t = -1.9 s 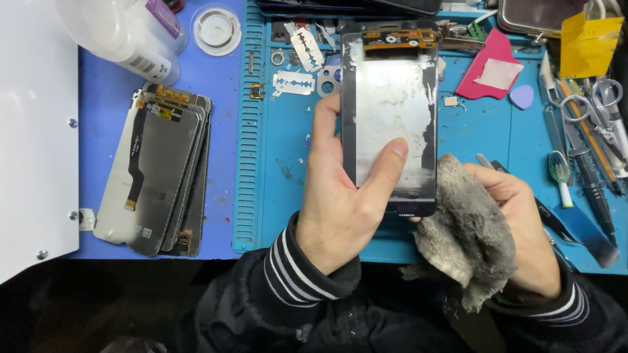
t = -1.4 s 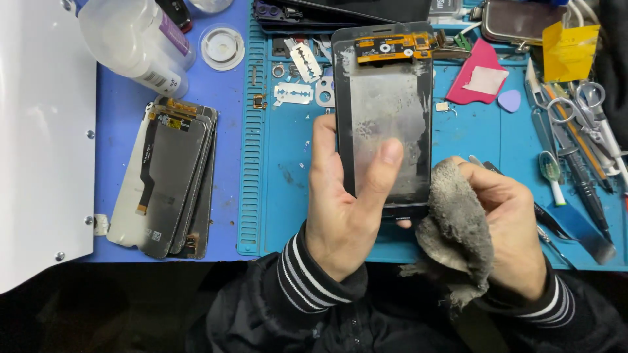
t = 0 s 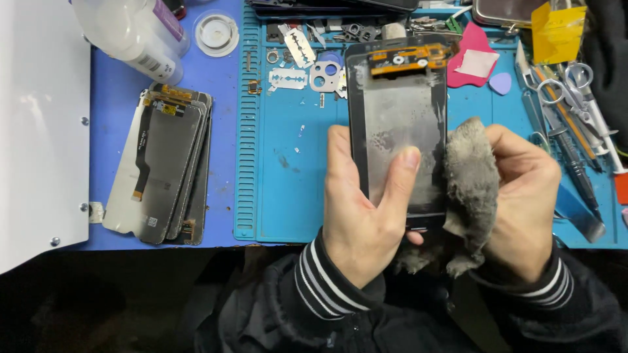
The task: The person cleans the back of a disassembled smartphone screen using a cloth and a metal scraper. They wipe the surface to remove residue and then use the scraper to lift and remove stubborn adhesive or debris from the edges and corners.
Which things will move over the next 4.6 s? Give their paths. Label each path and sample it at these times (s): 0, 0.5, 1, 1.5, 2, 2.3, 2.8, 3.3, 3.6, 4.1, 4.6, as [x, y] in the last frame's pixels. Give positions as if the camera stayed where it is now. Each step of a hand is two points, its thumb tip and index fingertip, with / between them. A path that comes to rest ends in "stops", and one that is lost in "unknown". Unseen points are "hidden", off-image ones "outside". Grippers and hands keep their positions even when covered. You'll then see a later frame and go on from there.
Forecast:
smartphone with orange flex cable: [397, 132] [397, 148] [378, 103] [392, 120] [381, 110] [378, 113] [375, 109] [369, 108] [377, 112] [372, 107] [389, 121]
frayed gray cloth: [470, 194] [460, 209] [463, 201] [478, 207] [465, 213] [461, 213] [463, 193] [450, 205] [450, 215] [442, 211] [447, 184]
left hand: [413, 151]/[385, 141] [417, 161]/[390, 149] [397, 124]/[344, 109] [388, 129]/[379, 110] [391, 130]/[367, 101] [390, 135]/[367, 110] [377, 124]/[361, 108] [379, 128]/[355, 105] [387, 135]/[363, 108] [388, 137]/[360, 104] [396, 139]/[377, 123]
right hand: [428, 193]/[456, 169] [428, 197]/[455, 174] [437, 181]/[442, 185] [449, 167]/[423, 161] [436, 194]/[412, 169] [431, 196]/[437, 191] [473, 150]/[396, 168] [429, 182]/[407, 160] [406, 208]/[394, 178] [423, 194]/[434, 188] [428, 163]/[440, 166]

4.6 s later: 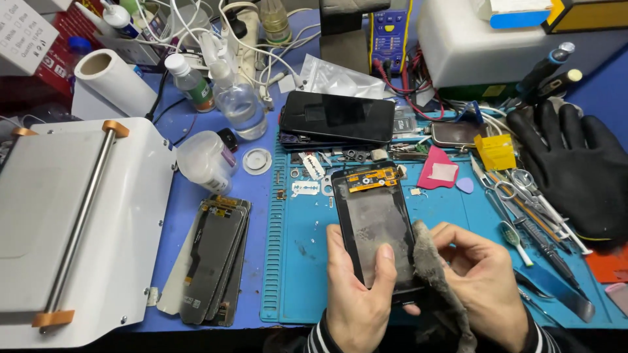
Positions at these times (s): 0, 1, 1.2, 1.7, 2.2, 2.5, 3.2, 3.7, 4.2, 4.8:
smartphone with orange flex cable: [377, 230] [389, 225] [390, 231] [385, 231] [371, 224] [370, 225] [377, 231] [375, 232] [385, 244] [373, 236]
frayed gray cloth: [435, 277] [446, 283] [446, 283] [443, 300] [438, 309] [438, 310] [464, 313] [452, 314] [452, 306] [436, 306]
left hand: [383, 244]/[369, 232] [399, 245]/[377, 232] [400, 252]/[362, 224] [399, 255]/[375, 231] [392, 254]/[349, 228] [383, 251]/[345, 225] [380, 245]/[367, 226] [385, 252]/[370, 236] [394, 264]/[377, 249] [388, 262]/[343, 237]
right hand: [416, 261]/[427, 263] [432, 250]/[440, 259] [429, 247]/[440, 259] [430, 262]/[445, 275] [415, 290]/[443, 282] [418, 284]/[441, 292] [421, 320]/[431, 274] [426, 297]/[448, 293] [424, 300]/[451, 287] [422, 272]/[439, 286]

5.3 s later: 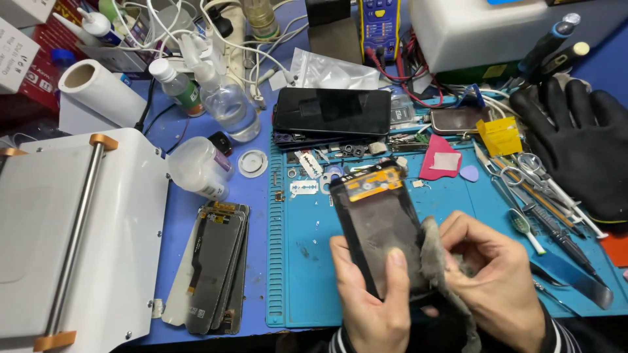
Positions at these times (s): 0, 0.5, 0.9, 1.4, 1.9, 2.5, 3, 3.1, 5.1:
smartphone with orange flex cable: [383, 235] [383, 235] [357, 227] [355, 229] [367, 234] [361, 223] [353, 224] [354, 224] [365, 226]
frayed gray cloth: [440, 277] [437, 274] [424, 287] [423, 290] [431, 289] [433, 298] [474, 307] [471, 305] hidden
thin metal scraper: [540, 287] [540, 287] [540, 287] [540, 287] [540, 287] [540, 287] [540, 287] [540, 287] [524, 298]
left hand: [391, 254]/[356, 238] [390, 254]/[360, 244] [377, 248]/[347, 226] [378, 256]/[325, 231] [380, 258]/[342, 238] [380, 253]/[337, 235] [355, 234]/[344, 219] [357, 235]/[346, 220] [390, 256]/[336, 206]
right hand: [425, 254]/[442, 266] [424, 246]/[439, 258] [417, 257]/[431, 265] [415, 262]/[433, 272] [417, 258]/[434, 269] [420, 261]/[438, 269] [451, 278]/[461, 277] [440, 290]/[448, 270] [559, 301]/[550, 294]

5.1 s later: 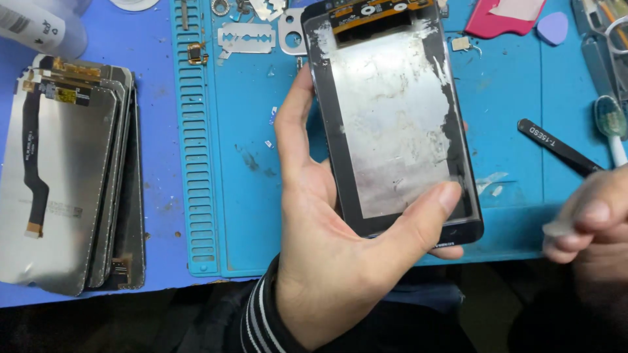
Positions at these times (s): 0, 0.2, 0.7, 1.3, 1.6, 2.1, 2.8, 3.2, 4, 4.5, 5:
smartphone with orange flex cable: [391, 118] [401, 108] [386, 108] [378, 111] [379, 113] [375, 113] [380, 110] [382, 112] [378, 110] [382, 106] [377, 107]
thin metal scraper: [574, 226] [549, 207] [560, 197] [553, 192] [555, 189] [551, 196] [548, 222] [543, 221] [531, 217] [528, 213] [524, 209]
left hand: [450, 196]/[319, 63] [462, 181]/[318, 50] [453, 184]/[309, 58] [438, 181]/[305, 58] [439, 182]/[309, 58] [438, 185]/[307, 63] [448, 180]/[310, 63] [447, 181]/[308, 63] [446, 179]/[305, 62] [451, 178]/[306, 56] [442, 181]/[305, 58]
right hand: [612, 227]/[581, 208] [607, 210]/[564, 197] [599, 180]/[529, 189] [570, 205]/[519, 184] [572, 211]/[520, 186] [583, 191]/[512, 180] [546, 216]/[499, 193] [531, 195]/[454, 195] [527, 187]/[499, 198] [520, 178]/[478, 184] [528, 216]/[515, 189]

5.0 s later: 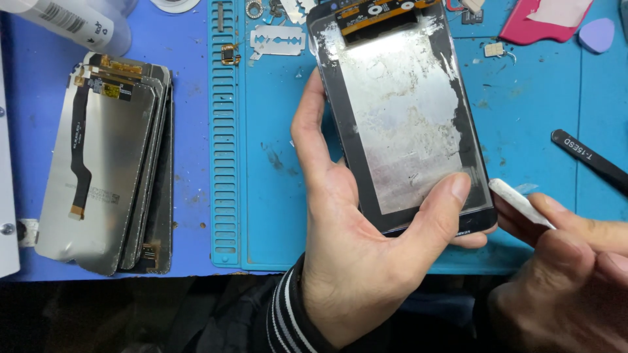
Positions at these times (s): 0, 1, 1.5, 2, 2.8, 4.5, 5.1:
smartphone with orange flex cable: [400, 115] [395, 115] [398, 113] [399, 113] [404, 185] [384, 202] [384, 202]
thin metal scraper: [552, 227] [541, 227] [540, 222] [537, 220] outside outside outside
left hand: [460, 186]/[336, 68] [457, 184]/[332, 71] [461, 184]/[335, 67] [456, 182]/[334, 68] [446, 301]/[308, 133] unknown
right hand: [557, 237]/[545, 207] [556, 215]/[524, 232] [553, 210]/[527, 234] [527, 224]/[529, 217] outside unknown

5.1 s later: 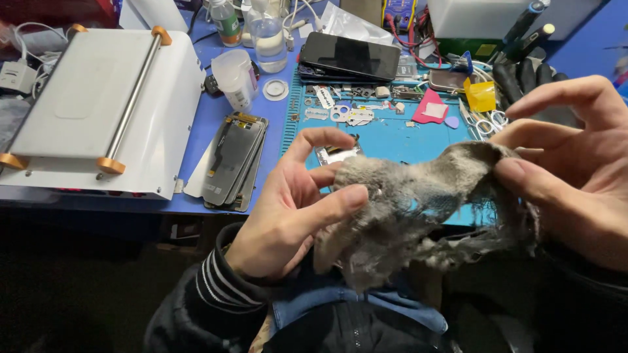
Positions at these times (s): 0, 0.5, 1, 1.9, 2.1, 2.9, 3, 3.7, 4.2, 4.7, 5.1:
frayed gray cloth: [422, 208] [388, 169] [467, 142] [452, 222] [456, 222] [430, 187] [428, 181] [512, 192] [377, 214] [300, 216] [252, 231]
left hand: [359, 190]/[343, 151] [346, 116]/[353, 75] [442, 138]/[446, 71] [398, 265]/[401, 259] [394, 251]/[400, 242] [457, 255]/[469, 203] [466, 243]/[475, 184] [499, 271]/[489, 196] [385, 249]/[369, 211] [294, 203]/[301, 197] [242, 226]/[235, 183]
right hand: [500, 167]/[514, 115] [443, 219]/[420, 200] [527, 79]/[496, 59] [535, 272]/[524, 274] [541, 264]/[534, 254] [493, 242]/[479, 212] [502, 223]/[481, 205] [561, 191]/[560, 180] [399, 218]/[408, 182] [311, 80]/[313, 54] [248, 1]/outside

